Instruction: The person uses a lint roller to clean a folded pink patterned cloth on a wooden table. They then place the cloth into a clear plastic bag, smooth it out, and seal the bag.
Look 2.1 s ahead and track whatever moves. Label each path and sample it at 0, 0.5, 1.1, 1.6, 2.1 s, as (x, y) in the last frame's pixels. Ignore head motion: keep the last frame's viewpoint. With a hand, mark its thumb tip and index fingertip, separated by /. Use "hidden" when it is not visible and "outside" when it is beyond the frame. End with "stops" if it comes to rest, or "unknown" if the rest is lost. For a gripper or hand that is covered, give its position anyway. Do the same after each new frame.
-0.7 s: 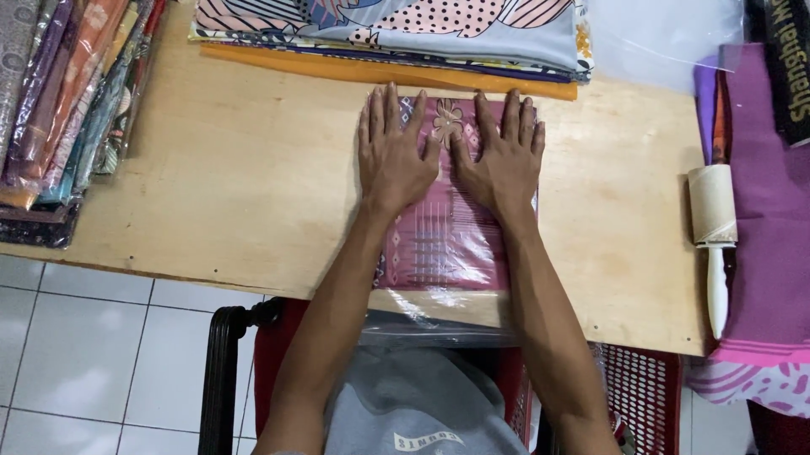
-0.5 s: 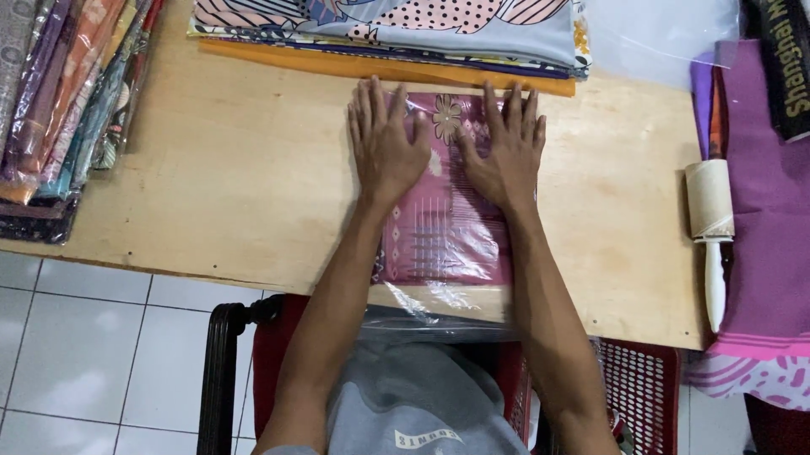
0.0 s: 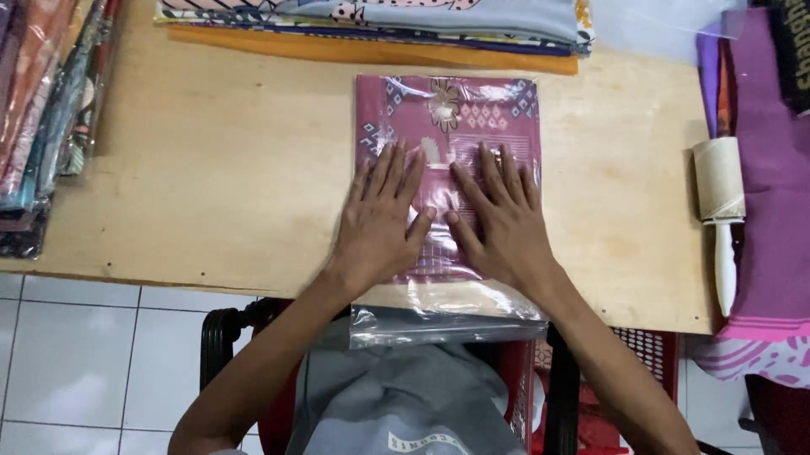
left hand: (432, 214)/(423, 156) (431, 216)/(420, 167) (383, 318)/(402, 309) (362, 325)/(372, 316) (350, 337)/(350, 325)
right hand: (445, 221)/(450, 168) (476, 207)/(474, 164) (493, 329)/(483, 300) (497, 344)/(492, 326) (527, 347)/(529, 328)

